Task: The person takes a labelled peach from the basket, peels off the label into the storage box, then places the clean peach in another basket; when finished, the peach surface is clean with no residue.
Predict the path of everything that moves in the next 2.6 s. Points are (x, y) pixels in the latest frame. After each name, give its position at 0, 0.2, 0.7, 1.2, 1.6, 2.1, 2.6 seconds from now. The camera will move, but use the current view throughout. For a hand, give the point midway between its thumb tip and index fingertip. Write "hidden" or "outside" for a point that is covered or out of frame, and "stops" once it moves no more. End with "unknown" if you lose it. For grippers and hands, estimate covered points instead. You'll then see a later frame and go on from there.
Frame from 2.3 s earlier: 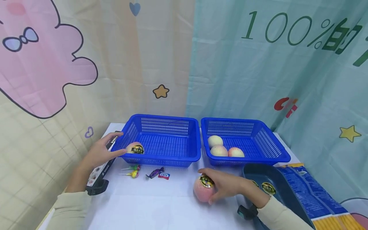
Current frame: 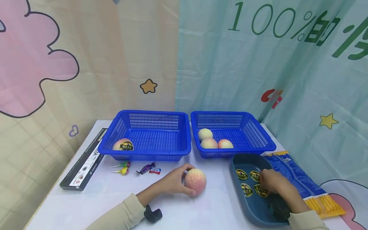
pink peach: (195, 181) (195, 182) (196, 182) (197, 179) (217, 124) (222, 127) (222, 132)
left hand: (195, 183) (195, 183) (195, 184) (198, 181) (217, 127) (221, 128) (218, 132)
right hand: (262, 186) (261, 186) (262, 150) (266, 142) stops

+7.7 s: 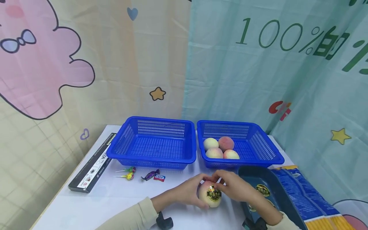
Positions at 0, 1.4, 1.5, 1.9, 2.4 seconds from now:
black and gold oval label: (213, 194) (262, 224) stops
right hand: (212, 186) (262, 219) (261, 219) (258, 220) (256, 210)

